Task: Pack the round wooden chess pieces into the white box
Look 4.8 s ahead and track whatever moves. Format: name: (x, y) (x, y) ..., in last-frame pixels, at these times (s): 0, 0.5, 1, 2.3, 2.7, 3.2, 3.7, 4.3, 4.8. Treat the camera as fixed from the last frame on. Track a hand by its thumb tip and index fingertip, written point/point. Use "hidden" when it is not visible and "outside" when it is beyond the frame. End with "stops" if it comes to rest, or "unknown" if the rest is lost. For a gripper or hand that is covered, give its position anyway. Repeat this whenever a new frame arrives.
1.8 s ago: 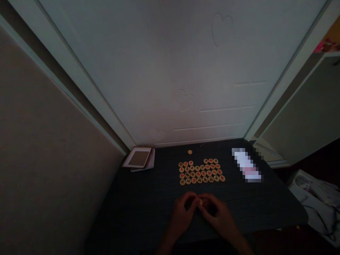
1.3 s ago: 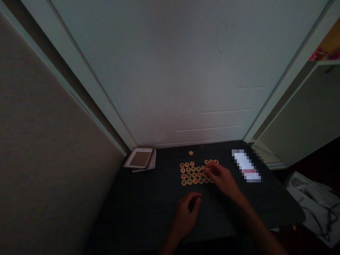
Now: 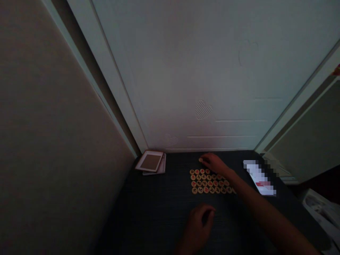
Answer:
round wooden chess piece: (201, 160) (205, 167) (210, 205) (213, 205) (214, 207) (215, 164) (212, 169) stops
left hand: (213, 213)/(217, 213) (213, 211)/(215, 208) (211, 206)/(213, 206) (215, 212)/(216, 203) (217, 212)/(217, 206) (214, 212)/(215, 208) (213, 212)/(216, 210) (214, 212)/(217, 212) (181, 181)/(182, 177)
right hand: (203, 162)/(200, 160) (207, 170)/(204, 166) (212, 214)/(209, 209) (218, 209)/(214, 205) (218, 209)/(215, 202) (216, 164)/(216, 164) (211, 167)/(212, 168) (217, 174)/(212, 170) (218, 211)/(213, 210)

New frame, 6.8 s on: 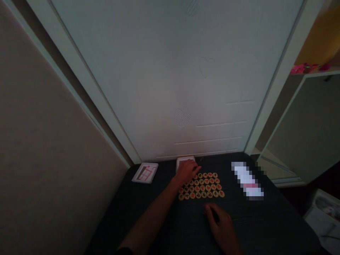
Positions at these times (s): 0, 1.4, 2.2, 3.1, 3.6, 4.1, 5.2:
white box with red-lined paper: (146, 173) (147, 177) (200, 221) (196, 225) (195, 228) stops
left hand: (201, 168)/(198, 170) (148, 187)/(148, 184) (191, 241)/(185, 222) (183, 219)/(180, 203) (184, 246)/(186, 228) (180, 244)/(190, 232) outside/(191, 249)
right hand: (207, 208)/(203, 211) (206, 210)/(204, 210) (208, 215)/(209, 200) (202, 215)/(202, 203) (205, 226)/(201, 215) (202, 238)/(195, 233) (204, 252)/(197, 244)

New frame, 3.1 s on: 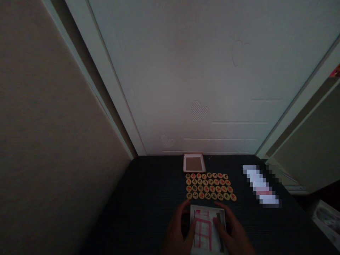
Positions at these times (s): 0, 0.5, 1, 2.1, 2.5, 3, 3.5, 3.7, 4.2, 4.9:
white box with red-lined paper: (208, 229) (205, 231) (205, 231) (207, 234) (208, 234) (208, 237) (208, 236) (208, 233) stops
round wooden chess piece: (188, 176) (188, 176) (188, 176) (188, 176) (188, 176) (188, 176) (188, 176) (188, 176) (188, 176) (175, 182)
left hand: (194, 220)/(189, 202) (193, 249)/(196, 230) (188, 247)/(199, 235) outside/(203, 254) outside outside/(199, 242) (188, 246)/(196, 233) (189, 245)/(196, 230) (179, 212)/(183, 200) (175, 187)/(177, 179)
right hand: (215, 218)/(213, 204) (217, 231)/(213, 218) (214, 243)/(206, 237) outside/(208, 249) outside (226, 250)/(220, 237) (224, 228)/(222, 216) (224, 226)/(221, 216) (229, 220)/(225, 216) (229, 220)/(226, 216)

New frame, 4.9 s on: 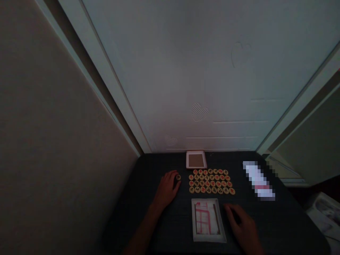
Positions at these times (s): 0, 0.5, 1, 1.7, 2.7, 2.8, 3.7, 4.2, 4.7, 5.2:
round wooden chess piece: (178, 177) (179, 182) (188, 197) (186, 200) (214, 214) (209, 216) (195, 204) stops
left hand: (179, 181)/(180, 174) (178, 185)/(179, 180) (181, 199)/(187, 188) (186, 205)/(187, 196) (192, 246)/(196, 222) (192, 247)/(196, 224) (193, 244)/(196, 223) (193, 244)/(197, 223) (193, 243)/(197, 222) (193, 241)/(197, 221)
right hand: (227, 210)/(224, 207) (227, 210)/(224, 207) (228, 211)/(224, 207) (227, 210)/(224, 207) (216, 214)/(214, 212) (210, 217)/(209, 216) (198, 205)/(196, 203) (199, 209)/(196, 208) (198, 207)/(195, 205) (198, 207)/(195, 205)

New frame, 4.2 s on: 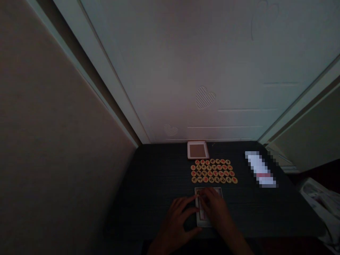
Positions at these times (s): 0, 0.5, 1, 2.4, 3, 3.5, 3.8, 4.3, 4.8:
left hand: (197, 232)/(200, 212) (197, 230)/(200, 212) (197, 228)/(201, 211) (196, 228)/(200, 211) (196, 225)/(198, 206) (194, 202)/(197, 192) (196, 204)/(199, 194) (192, 186)/(203, 179) (189, 194)/(203, 187)
right hand: (202, 198)/(198, 198) (201, 197)/(197, 195) (201, 196)/(197, 194) (201, 197)/(197, 195) (227, 195)/(225, 193) (223, 201)/(221, 196) (224, 204)/(222, 197) (225, 204)/(222, 197) (227, 209)/(225, 201)

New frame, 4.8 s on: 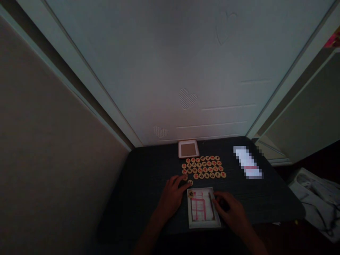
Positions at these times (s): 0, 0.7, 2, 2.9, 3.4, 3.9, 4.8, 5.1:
round wooden chess piece: (190, 183) (184, 189) (185, 185) (199, 191) stops
left hand: (180, 192)/(193, 184) (184, 193)/(187, 186) (186, 187)/(188, 182) (197, 198)/(202, 195) (197, 193)/(199, 192) (196, 191)/(199, 189) stops
right hand: (215, 203)/(214, 196) (216, 200)/(214, 194) (214, 195)/(213, 191) stops

